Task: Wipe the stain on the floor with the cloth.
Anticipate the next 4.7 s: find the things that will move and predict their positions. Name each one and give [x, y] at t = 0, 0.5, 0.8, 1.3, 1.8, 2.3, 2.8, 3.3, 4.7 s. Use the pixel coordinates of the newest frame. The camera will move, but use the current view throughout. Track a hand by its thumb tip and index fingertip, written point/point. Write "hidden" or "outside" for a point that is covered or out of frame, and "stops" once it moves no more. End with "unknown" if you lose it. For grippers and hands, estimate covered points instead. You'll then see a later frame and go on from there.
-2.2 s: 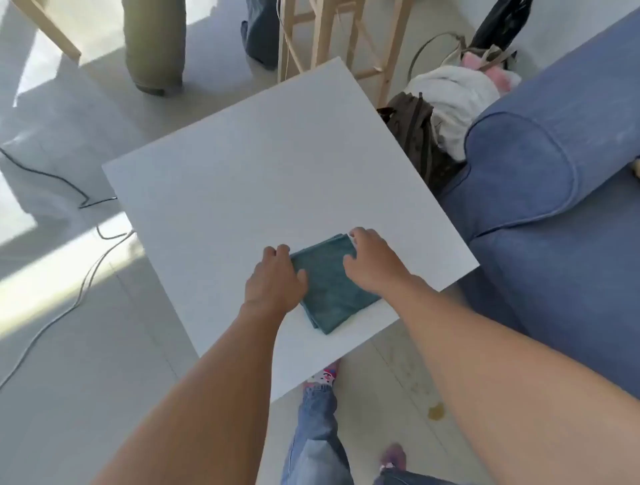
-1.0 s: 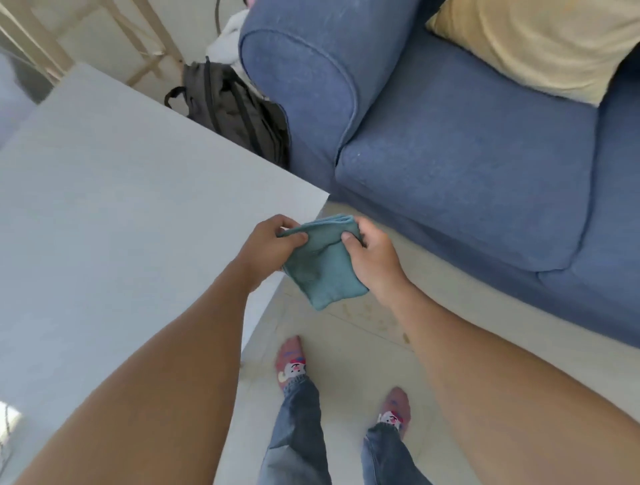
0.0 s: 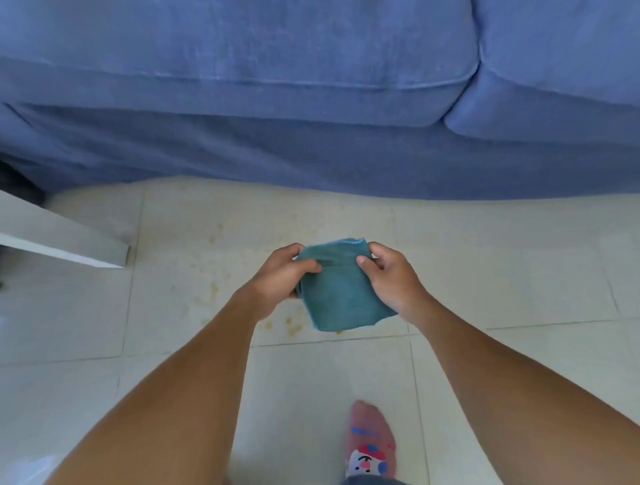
folded teal cloth: [342, 285] [352, 262] [356, 272] [382, 298] [375, 298] [375, 298] [368, 299] [375, 302] [343, 300]
left hand: [317, 268]/[318, 264] [335, 257]/[343, 249] [346, 279]/[344, 253] [371, 306]/[367, 283] [338, 316]/[324, 287] [342, 389]/[345, 354] [335, 391]/[340, 359] [335, 391]/[340, 359] [331, 399]/[339, 360]
right hand: [361, 256]/[351, 260] [372, 251]/[364, 249] [376, 258]/[365, 256] [404, 289]/[401, 276] [370, 296]/[369, 275] [363, 301]/[367, 272] [356, 307]/[358, 277] [368, 322]/[364, 285] [320, 324]/[325, 275]

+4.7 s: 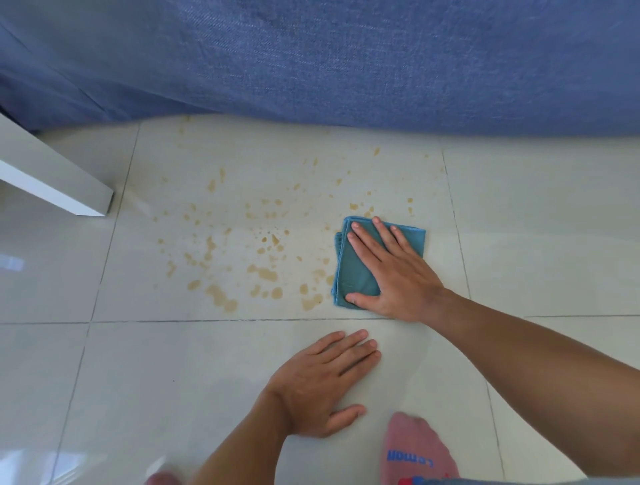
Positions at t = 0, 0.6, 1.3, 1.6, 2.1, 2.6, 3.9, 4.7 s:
folded teal cloth: [378, 264] [373, 256] [441, 247] [437, 229] [432, 219] [439, 206] [353, 149] [411, 187]
left hand: [362, 405]/[373, 349] [362, 406]/[372, 349] [390, 343]/[381, 291] [396, 331]/[380, 283] [398, 335]/[388, 293] stops
right hand: [347, 296]/[353, 231] [341, 282]/[353, 222] [408, 253]/[435, 208] [408, 243]/[420, 194] [395, 230]/[421, 194] [411, 206]/[452, 178] [327, 152]/[332, 117] [388, 192]/[394, 160]

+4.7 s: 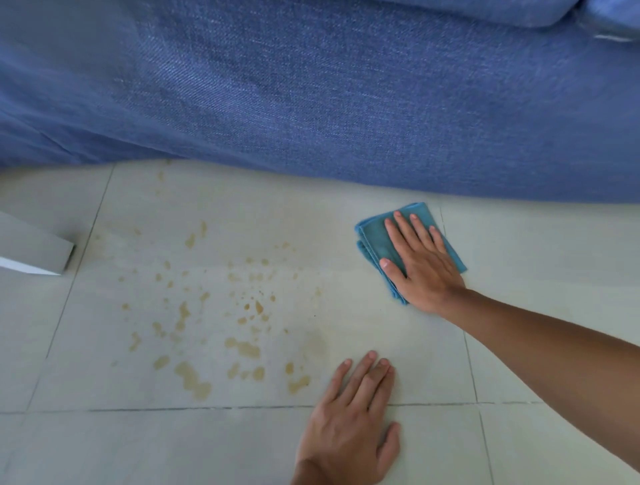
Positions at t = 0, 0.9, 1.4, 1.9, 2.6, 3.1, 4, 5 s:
folded teal cloth: [410, 252] [400, 276] [390, 284] [367, 302] [352, 314] [355, 315] [333, 335] [287, 355]
left hand: [394, 431]/[386, 372] [390, 424]/[384, 371] [257, 442]/[194, 412] [259, 434]/[191, 411] [258, 436]/[195, 412] [258, 433]/[194, 410] [197, 430]/[130, 398] [191, 427]/[124, 396]
right hand: [386, 257]/[392, 219] [376, 285]/[375, 246] [357, 292]/[366, 253] [338, 319]/[337, 278] [327, 334]/[320, 291] [342, 310]/[352, 265] [315, 347]/[326, 281] [277, 386]/[251, 329]

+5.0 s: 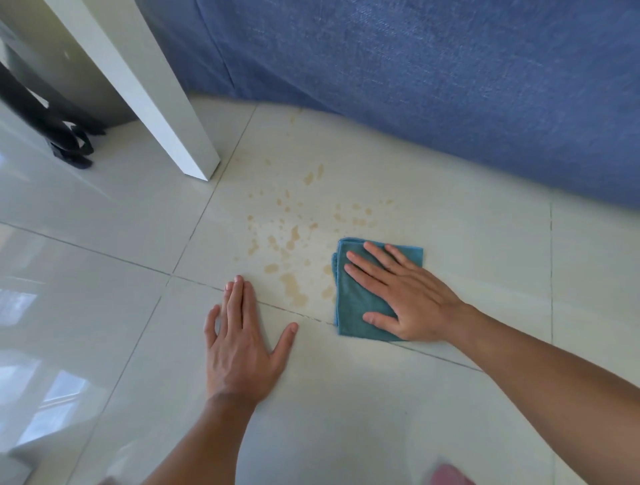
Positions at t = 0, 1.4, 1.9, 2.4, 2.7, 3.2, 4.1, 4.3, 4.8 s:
folded teal cloth: [378, 291] [327, 295] [298, 261] [271, 268] [273, 264] [301, 285] [296, 283] [292, 273] [292, 265]
left hand: [289, 322]/[241, 284] [240, 319]/[191, 279] [258, 338]/[191, 281] [257, 333]/[197, 287] [257, 329]/[197, 283] [255, 336]/[190, 278] [252, 323]/[200, 272] [246, 293]/[203, 244] [249, 262]/[211, 224]
right hand: [363, 315]/[349, 261] [302, 333]/[288, 276] [266, 281]/[270, 228] [237, 292]/[235, 241] [247, 279]/[240, 235] [276, 307]/[266, 260] [274, 298]/[263, 251] [269, 286]/[259, 241] [266, 278]/[260, 232]

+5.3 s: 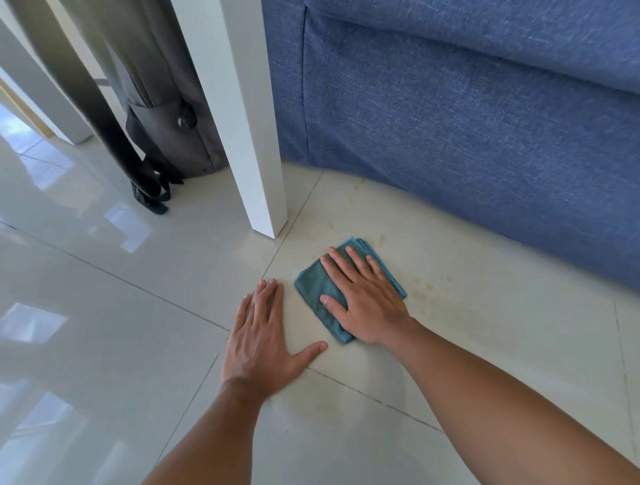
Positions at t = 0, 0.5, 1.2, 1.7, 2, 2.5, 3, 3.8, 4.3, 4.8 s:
folded teal cloth: [350, 289] [356, 267] [366, 241] [365, 209] [352, 207] [332, 256] [442, 278] [410, 319] [342, 242] [323, 258]
right hand: [324, 294]/[326, 252] [331, 267]/[338, 228] [344, 231]/[372, 206] [347, 204]/[361, 174] [336, 201]/[339, 172] [311, 264]/[307, 227] [418, 267]/[439, 238] [382, 306]/[413, 273] [317, 241]/[336, 206] [299, 268]/[301, 225]

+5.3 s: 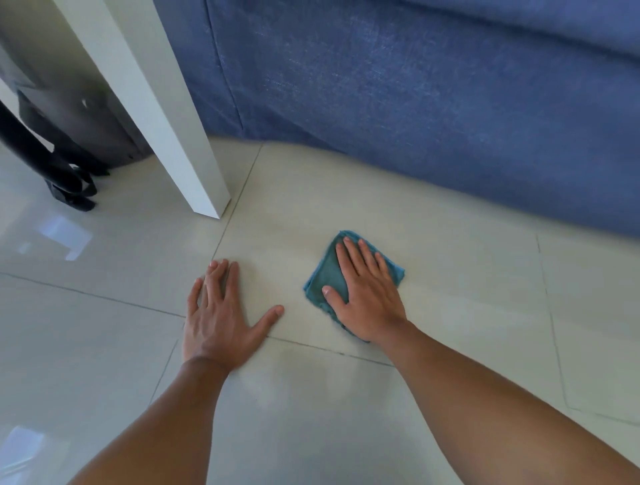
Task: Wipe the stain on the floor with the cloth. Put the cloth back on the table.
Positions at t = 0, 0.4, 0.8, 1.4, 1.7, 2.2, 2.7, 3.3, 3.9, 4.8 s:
folded teal cloth: [354, 284] [422, 329] [384, 271] [463, 330] [442, 278] [385, 236] [326, 249] [325, 294] [327, 294] [344, 228]
left hand: [278, 304]/[231, 264] [277, 307]/[231, 265] [272, 307]/[228, 263] [276, 307]/[233, 266] [278, 306]/[234, 265] [271, 302]/[233, 265] [273, 303]/[232, 265] [267, 298]/[232, 265] [298, 267]/[292, 233] [310, 221]/[316, 217]
right hand: [326, 286]/[342, 242] [395, 319]/[424, 280] [353, 265]/[380, 228] [425, 324]/[450, 287] [405, 268]/[436, 240] [351, 240]/[367, 204] [289, 266]/[299, 220] [323, 270]/[312, 247] [350, 268]/[341, 260] [380, 231]/[375, 234]

